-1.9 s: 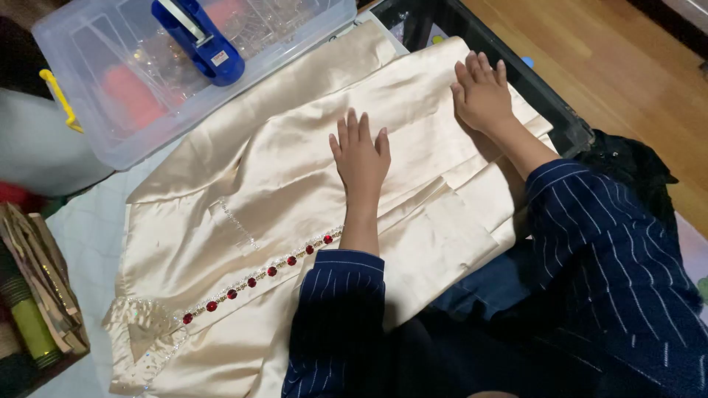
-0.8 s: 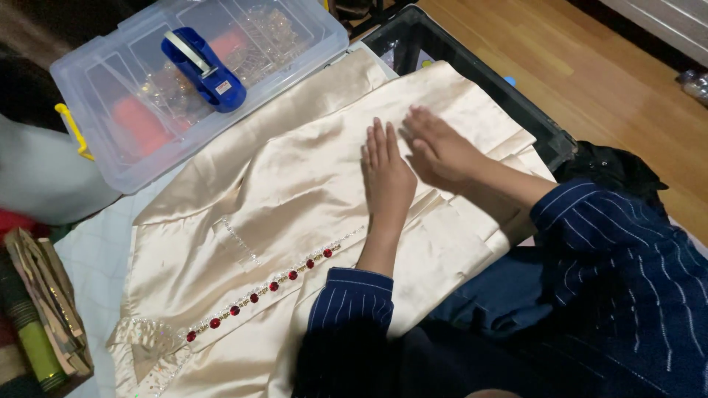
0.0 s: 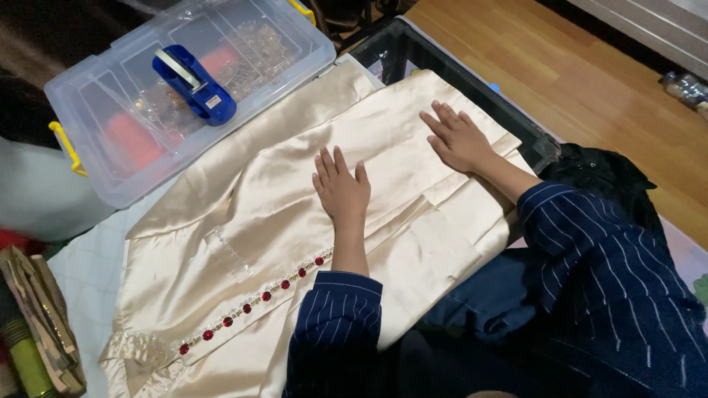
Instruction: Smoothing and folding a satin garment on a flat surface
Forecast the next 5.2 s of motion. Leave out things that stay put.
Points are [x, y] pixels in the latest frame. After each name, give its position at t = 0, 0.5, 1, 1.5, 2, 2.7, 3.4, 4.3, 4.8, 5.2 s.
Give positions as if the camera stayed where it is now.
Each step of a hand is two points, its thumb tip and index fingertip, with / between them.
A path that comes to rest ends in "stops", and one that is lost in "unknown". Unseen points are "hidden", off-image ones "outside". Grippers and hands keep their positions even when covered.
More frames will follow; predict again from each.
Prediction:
left hand: [362, 164]/[336, 150] [391, 177]/[378, 154] [348, 163]/[324, 148] [375, 161]/[364, 135] [337, 154]/[313, 140] [327, 153]/[318, 141] [279, 184]/[251, 167] [204, 177]/[206, 185] [228, 195]/[223, 192] [229, 181]/[188, 172]
right hand: [428, 139]/[421, 115] [386, 174]/[374, 146] [422, 138]/[417, 112] [380, 166]/[367, 139] [384, 143]/[383, 125] [328, 146]/[328, 122] [328, 150]/[332, 126] [282, 186]/[274, 161] [278, 183]/[270, 146] [285, 190]/[282, 182]

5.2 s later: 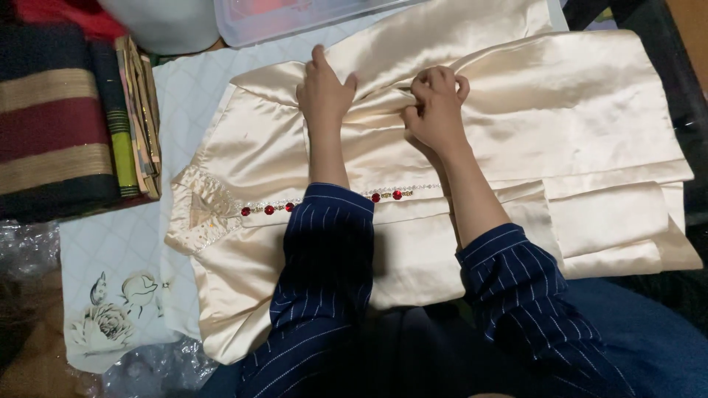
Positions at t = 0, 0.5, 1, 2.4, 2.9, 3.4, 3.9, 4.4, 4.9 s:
left hand: [353, 76]/[319, 48] [298, 35]/[284, 30] [280, 33]/[270, 42] [378, 123]/[366, 96] [413, 111]/[408, 93] [383, 112]/[366, 88] [386, 111]/[368, 84] [394, 106]/[378, 84] [433, 126]/[428, 96]
right hand: [411, 109]/[411, 100] [412, 97]/[415, 94] [419, 88]/[422, 73] [394, 114]/[390, 85] [408, 108]/[407, 75] [442, 96]/[449, 69] [376, 106]/[368, 79] [458, 92]/[460, 65] [465, 142]/[474, 108]

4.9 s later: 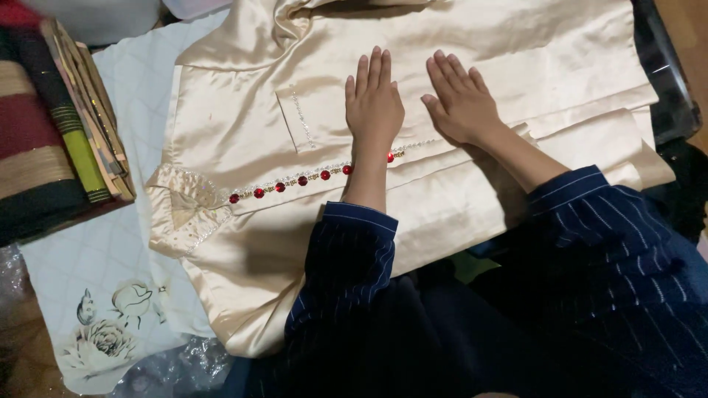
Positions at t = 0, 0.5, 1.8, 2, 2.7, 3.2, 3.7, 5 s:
left hand: [394, 85]/[385, 53] [386, 86]/[391, 50] [344, 95]/[322, 70] [344, 110]/[322, 80] [274, 117]/[260, 92] [224, 131]/[195, 114] [300, 112]/[269, 94] [273, 118]/[247, 101]
right hand: [428, 98]/[432, 61] [399, 70]/[396, 33] [354, 107]/[348, 74] [357, 106]/[351, 71] [301, 118]/[293, 89] [309, 107]/[305, 75] [294, 118]/[284, 94] [327, 88]/[320, 59]

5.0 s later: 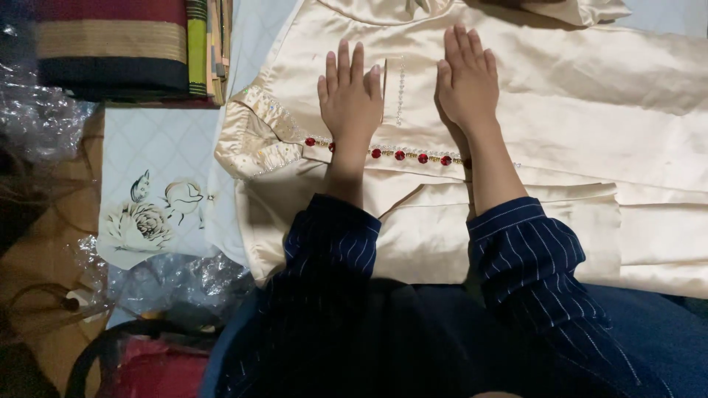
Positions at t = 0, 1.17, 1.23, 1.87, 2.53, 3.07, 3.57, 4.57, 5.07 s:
left hand: [377, 72]/[358, 46] [380, 68]/[372, 35] [363, 69]/[350, 36] [334, 74]/[321, 49] [399, 131]/[397, 102] [504, 131]/[513, 99] [594, 101]/[611, 69] [668, 86]/[680, 60] [671, 90]/[682, 49]
right hand: [444, 63]/[450, 30] [482, 55]/[504, 29] [477, 53]/[507, 27] [419, 79]/[421, 71] [455, 117]/[451, 89] [520, 137]/[523, 101] [639, 114]/[640, 82] [688, 84]/[702, 49] outside

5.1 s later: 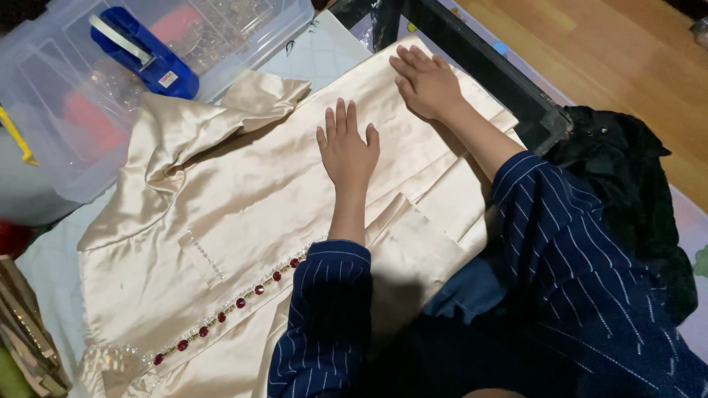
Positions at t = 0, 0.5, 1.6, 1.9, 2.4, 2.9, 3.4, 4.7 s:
cream satin garment with red buttons: [304, 227] [304, 227] [337, 215] [334, 236] [307, 256] [288, 296] [319, 287] [317, 258]
left hand: [370, 127]/[350, 103] [368, 119]/[368, 93] [332, 96]/[328, 89] [347, 157]/[355, 141] [265, 202]/[266, 203] [347, 299]/[354, 278] [438, 275]/[422, 225] [406, 162]/[393, 152]
right hand: [398, 80]/[392, 58] [388, 114]/[379, 84] [409, 96]/[418, 56] [415, 120]/[387, 115] [436, 187]/[433, 183] [483, 184]/[478, 183] [483, 149]/[498, 119] [440, 86]/[452, 85]

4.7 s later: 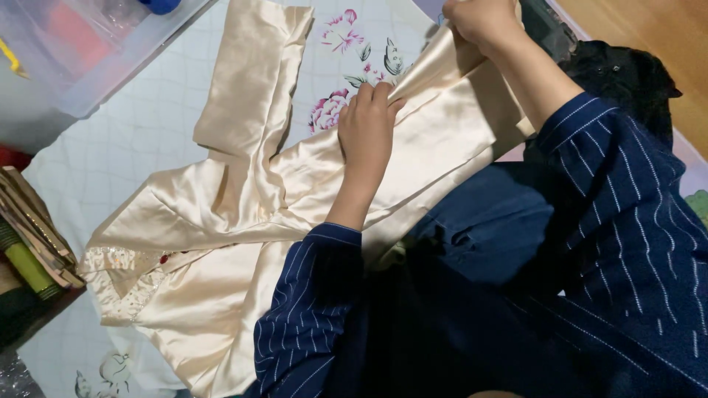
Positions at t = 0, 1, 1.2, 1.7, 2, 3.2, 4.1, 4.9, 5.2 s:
cream satin garment with red buttons: [299, 205] [294, 209] [292, 196] [285, 200] stops
left hand: [401, 101]/[387, 89] [397, 105]/[388, 86] [392, 88]/[357, 82] [402, 104]/[383, 74] [401, 105]/[381, 75] [420, 102]/[401, 76] [363, 119]/[338, 95] [374, 123]/[340, 98] [343, 125]/[315, 104]
right hand: [451, 8]/[466, 8] [438, 73]/[452, 26] [439, 47]/[444, 8] [407, 100]/[399, 61] [439, 62]/[435, 29] [466, 40]/[464, 20] unknown

